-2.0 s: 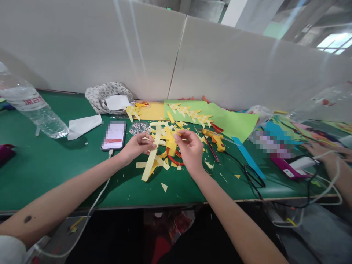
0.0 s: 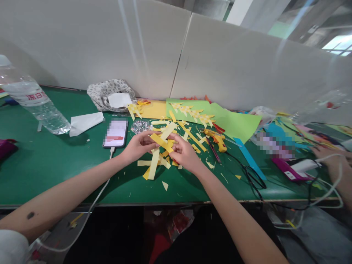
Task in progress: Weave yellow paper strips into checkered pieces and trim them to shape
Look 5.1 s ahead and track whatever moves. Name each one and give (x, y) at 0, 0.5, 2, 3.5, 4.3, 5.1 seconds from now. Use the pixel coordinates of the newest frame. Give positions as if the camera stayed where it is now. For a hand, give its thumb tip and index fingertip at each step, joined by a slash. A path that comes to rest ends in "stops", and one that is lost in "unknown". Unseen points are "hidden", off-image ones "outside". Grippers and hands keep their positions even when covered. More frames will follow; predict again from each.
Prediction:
woven yellow paper strip piece: (157, 153) (157, 151) (154, 141) (159, 137) (166, 145) (167, 147)
yellow paper strip: (162, 142) (161, 145) (162, 135) (169, 134) hidden hidden
left hand: (159, 146)/(160, 136) (159, 147)/(160, 141) (151, 130)/(148, 131) (155, 136)/(152, 130) (160, 148)/(163, 142) (159, 150)/(164, 146)
right hand: (171, 154)/(163, 136) (162, 152)/(160, 144) (166, 147)/(166, 134) (176, 135)/(170, 137) (187, 129)/(184, 134) (181, 131)/(182, 139)

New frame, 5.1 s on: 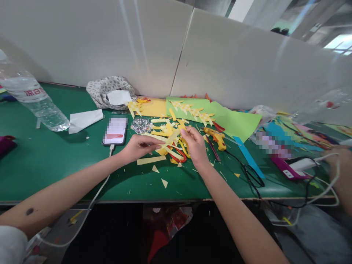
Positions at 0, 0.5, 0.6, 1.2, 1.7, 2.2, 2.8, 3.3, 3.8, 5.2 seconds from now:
yellow paper strip: hidden hidden hidden hidden hidden hidden (189, 135) (184, 138) (184, 139) (175, 140)
left hand: (159, 148)/(164, 144) (160, 147)/(164, 142) (160, 146)/(163, 141) (159, 141)/(159, 132) (160, 141)/(158, 132) (160, 143)/(159, 135) (160, 144)/(161, 138) (160, 146)/(162, 138) (160, 145)/(162, 138) (161, 146)/(159, 141)
right hand: (182, 129)/(182, 137) (178, 133)/(180, 139) (175, 135)/(179, 140) (169, 139)/(172, 133) (168, 141)/(167, 136) (170, 138)/(174, 131) (190, 126)/(191, 125) (184, 129)/(185, 129) (185, 129)/(185, 129) (174, 134)/(177, 131)

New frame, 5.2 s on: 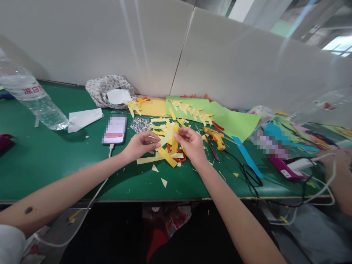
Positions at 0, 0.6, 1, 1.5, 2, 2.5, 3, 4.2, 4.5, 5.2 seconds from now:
yellow paper strip: (175, 139) (180, 140) (177, 139) (175, 148) (174, 150) (172, 153) (174, 153) hidden hidden hidden
yellow paper strip: (172, 114) (172, 114) (172, 114) (172, 114) (172, 114) (172, 114) (172, 114) (172, 110) (182, 100) (176, 131)
left hand: (161, 145)/(159, 141) (160, 144)/(159, 141) (161, 144)/(159, 139) (161, 144)/(158, 138) (161, 145)/(159, 138) (161, 146)/(159, 139) (161, 147)/(159, 140) (158, 140)/(157, 133) (158, 142)/(159, 135) (158, 144)/(160, 137)
right hand: (174, 134)/(177, 130) (176, 133)/(180, 131) (174, 136)/(178, 127) (169, 141)/(178, 123) (168, 142)/(176, 124) (168, 144)/(173, 124) (168, 144)/(172, 124) (173, 115)/(175, 116) (182, 108)/(184, 109) (182, 136)/(182, 137)

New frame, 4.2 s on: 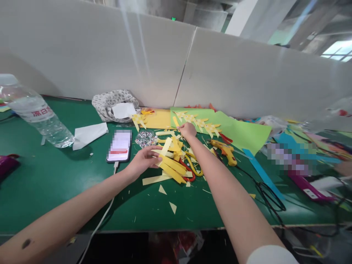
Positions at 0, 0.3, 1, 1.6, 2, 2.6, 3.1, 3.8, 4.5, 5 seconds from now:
woven yellow paper strip piece: (169, 163) (170, 165) (170, 166) (171, 168) (171, 168) (172, 168) (171, 165) (175, 172) (175, 174) (175, 170)
yellow paper strip: (176, 122) (187, 114) (183, 148) (182, 147) (181, 147) (180, 153) (178, 160) hidden hidden hidden
left hand: (163, 158)/(163, 150) (164, 160)/(165, 151) (164, 163)/(166, 154) (165, 163)/(166, 155) (165, 163)/(166, 156) (165, 163)/(166, 156) (164, 161)/(159, 154) (168, 169)/(162, 161) (169, 168)/(168, 162) (167, 164)/(164, 160)
right hand: (178, 127)/(180, 128) (188, 122)/(189, 123) (189, 154)/(189, 154) (189, 154)/(189, 156) (188, 154)/(188, 156) (186, 157)/(185, 158) (181, 163)/(181, 163) (175, 164)/(175, 167) (172, 169)/(172, 169) (173, 174)/(173, 164)

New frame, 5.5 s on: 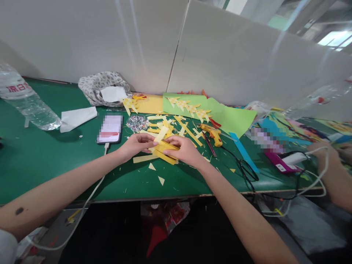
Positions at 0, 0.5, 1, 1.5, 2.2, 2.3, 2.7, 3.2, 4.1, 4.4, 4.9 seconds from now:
woven yellow paper strip piece: (164, 148) (163, 150) (165, 153) (167, 157) (170, 149) (170, 149) (170, 151) (169, 151) stops
left hand: (157, 143)/(156, 142) (157, 142)/(156, 142) (158, 144)/(158, 144) (160, 147)/(160, 148) (159, 147)/(157, 141) (159, 146)/(157, 141) (159, 145)/(156, 143) (161, 150)/(157, 150) (160, 150)/(157, 147) stops
right hand: (164, 152)/(163, 142) (160, 154)/(165, 152) (161, 146)/(163, 149) (162, 144)/(165, 147) (170, 135)/(171, 136) (171, 135)/(170, 137) (170, 136)/(170, 138) (167, 139)/(170, 143) (161, 148)/(166, 139) stops

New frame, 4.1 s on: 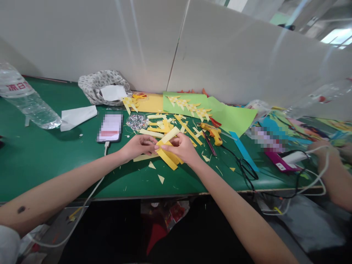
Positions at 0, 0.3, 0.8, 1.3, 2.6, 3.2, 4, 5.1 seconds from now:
right hand: (161, 147)/(166, 138) (162, 147)/(166, 137) (161, 148)/(165, 137) (160, 148)/(165, 138) (165, 142)/(168, 134) (165, 141)/(167, 135) (165, 140)/(167, 137) (161, 142)/(165, 138)

